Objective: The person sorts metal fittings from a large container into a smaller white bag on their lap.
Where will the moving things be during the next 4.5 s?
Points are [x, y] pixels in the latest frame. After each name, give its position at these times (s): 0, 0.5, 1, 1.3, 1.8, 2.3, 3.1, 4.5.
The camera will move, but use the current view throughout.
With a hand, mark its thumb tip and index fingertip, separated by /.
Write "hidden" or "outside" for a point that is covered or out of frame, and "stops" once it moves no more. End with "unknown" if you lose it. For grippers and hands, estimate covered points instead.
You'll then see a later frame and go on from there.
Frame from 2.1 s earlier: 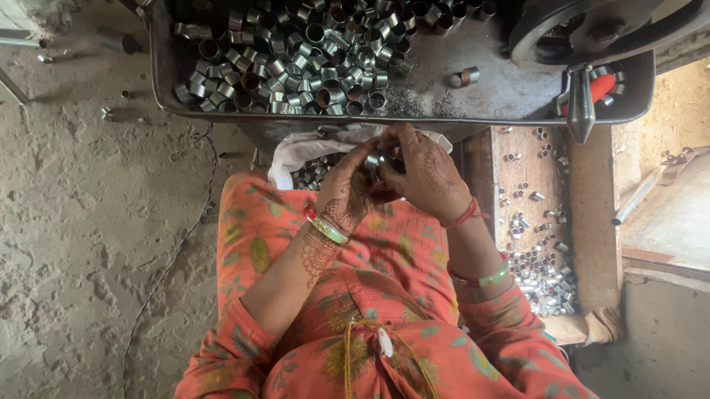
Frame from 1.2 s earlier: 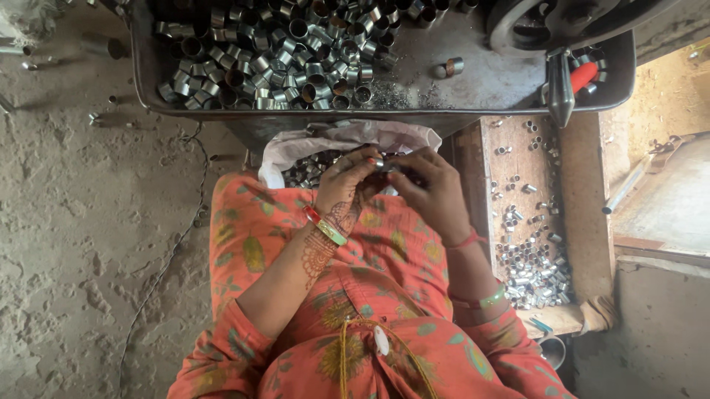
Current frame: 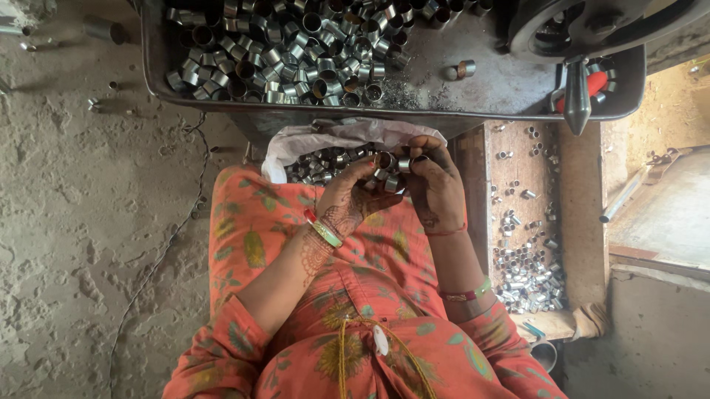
handful of shiny metal rings: [392, 172] [386, 167] [361, 175] [360, 178] hidden hidden hidden hidden
handful of shiny metal rings: hidden hidden hidden hidden [382, 67] [372, 136] [377, 155] [372, 170]
left hand: [368, 163]/[386, 158] [379, 172]/[367, 148] [361, 151]/[370, 160] [365, 163]/[371, 159] [360, 167]/[370, 165] [334, 130]/[366, 124] [343, 143]/[371, 135] [360, 151]/[372, 151]
right hand: [415, 167]/[414, 142] [428, 162]/[424, 142] [382, 154]/[389, 131] [418, 65]/[461, 15] [360, 86]/[382, 40] [375, 145]/[376, 97] [417, 145]/[412, 131] [388, 162]/[396, 146]

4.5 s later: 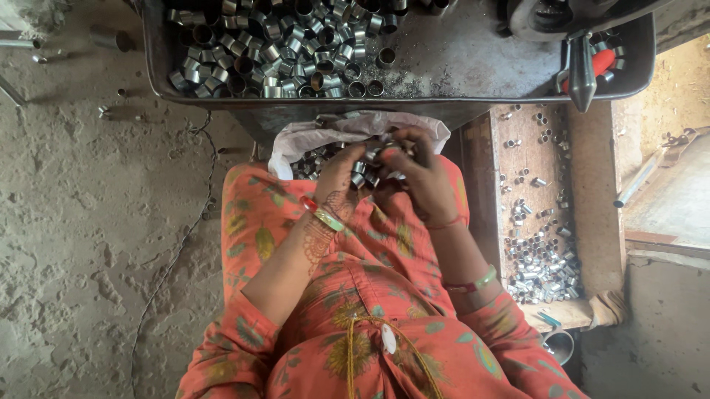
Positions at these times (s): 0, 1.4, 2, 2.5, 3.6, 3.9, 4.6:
handful of shiny metal rings: [375, 163] [403, 156] [376, 167] [382, 180] [353, 174] [350, 168] hidden
left hand: [363, 144]/[375, 144] [360, 147]/[371, 139] [365, 155]/[381, 145] [370, 165]/[379, 158] [354, 147]/[371, 152] [348, 142]/[362, 150] [347, 74]/[335, 35]
right hand: [390, 154]/[398, 138] [416, 147]/[414, 134] [379, 177]/[373, 165] [394, 182]/[388, 172] [360, 74]/[390, 27] [332, 90]/[341, 23] [411, 35]/[416, 25]

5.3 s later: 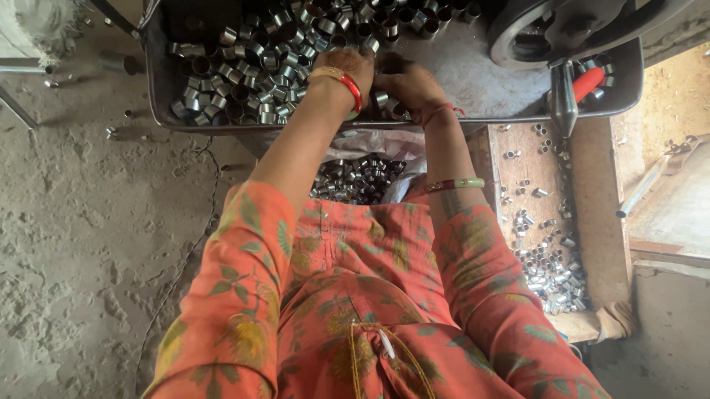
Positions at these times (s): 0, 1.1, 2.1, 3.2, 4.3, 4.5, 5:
handful of shiny metal rings: [383, 89] [378, 172] [399, 193] [381, 198] [387, 190] [402, 197] [342, 186]
left hand: [357, 90]/[361, 51] [344, 151]/[372, 133] [333, 165]/[345, 164] [331, 169]/[343, 174] [342, 168]/[357, 171] [341, 151]/[346, 148] [333, 162]/[351, 167]
right hand: [373, 78]/[370, 66] [408, 159]/[391, 136] [403, 178]/[389, 175] [380, 182]/[375, 182] [406, 158]/[389, 170] [401, 158]/[385, 170] [341, 146]/[343, 135]

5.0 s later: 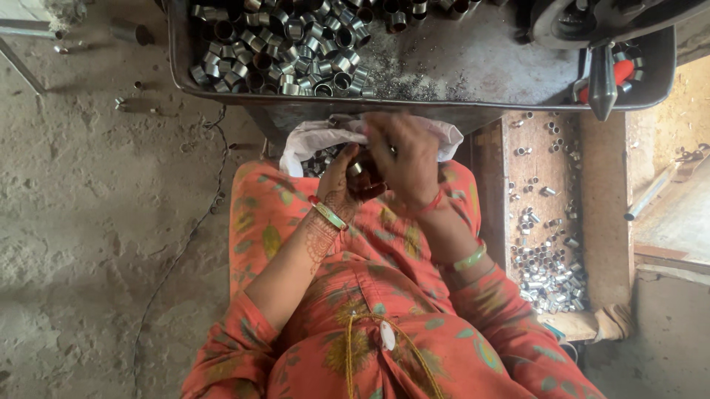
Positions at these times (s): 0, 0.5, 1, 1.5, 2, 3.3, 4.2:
handful of shiny metal rings: hidden [342, 66] [400, 84] [377, 158] [379, 165] hidden hidden
handful of shiny metal rings: hidden hidden hidden hidden hidden [363, 42] [420, 156]
left hand: [352, 146]/[370, 153] [348, 153]/[361, 162] [344, 127]/[374, 130] [361, 140]/[379, 131] [369, 149]/[379, 140] [369, 160]/[377, 155] [347, 135]/[359, 125]
right hand: [367, 128]/[370, 117] [338, 87]/[341, 45] [410, 99]/[405, 77] [388, 160]/[378, 125] [396, 162]/[381, 134] [344, 76]/[345, 19] [437, 124]/[413, 130]

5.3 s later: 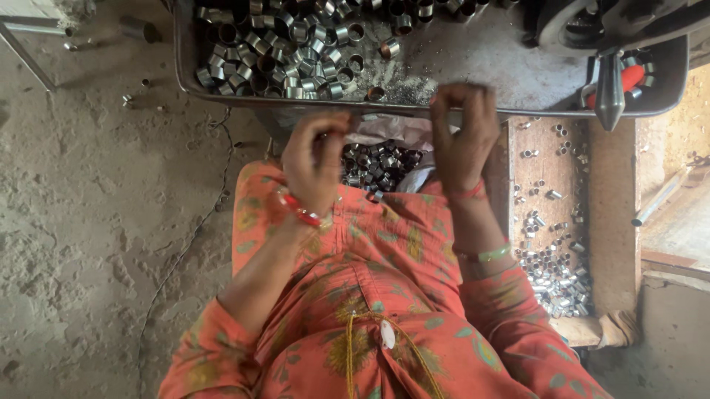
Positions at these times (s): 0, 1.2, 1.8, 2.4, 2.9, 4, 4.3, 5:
handful of shiny metal rings: hidden [398, 45] [419, 65] [424, 89] [439, 97] [428, 164] [421, 166] [410, 166]
left hand: [334, 133]/[340, 127] [373, 64]/[380, 52] [405, 63]/[416, 71] [418, 83]/[429, 80] [413, 95]/[421, 92] [414, 160]/[419, 149] [399, 158]/[407, 149] [372, 147]/[377, 144]
right hand: [438, 99]/[443, 98] [385, 35]/outside [396, 78]/[407, 56] [391, 105]/[412, 78] [450, 79]/[464, 59] [446, 150]/[431, 160] [442, 151]/[430, 159] [427, 154]/[409, 152]

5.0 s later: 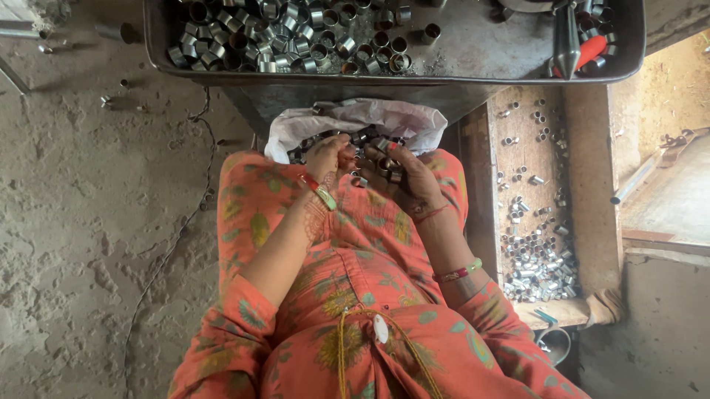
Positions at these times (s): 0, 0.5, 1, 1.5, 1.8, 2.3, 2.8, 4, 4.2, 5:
handful of shiny metal rings: hidden hidden hidden hidden hidden [367, 37] [394, 32] [376, 226] [374, 235] [361, 225]
left hand: [342, 140]/[347, 137] [341, 146]/[345, 139] [331, 146]/[334, 138] [298, 137]/[304, 133] [332, 53]/[323, 20] [352, 66]/[329, 4] [393, 46]/outside [377, 230]/[384, 194] [361, 230]/[382, 203] [321, 196]/[356, 189]
right hand: [395, 145]/[377, 144] [414, 134]/[395, 128] [381, 155]/[378, 150] [381, 126]/[383, 119] [403, 57]/outside [368, 67]/outside [407, 4]/outside [399, 198]/[372, 200] [400, 202]/[372, 207] [399, 212]/[366, 228]

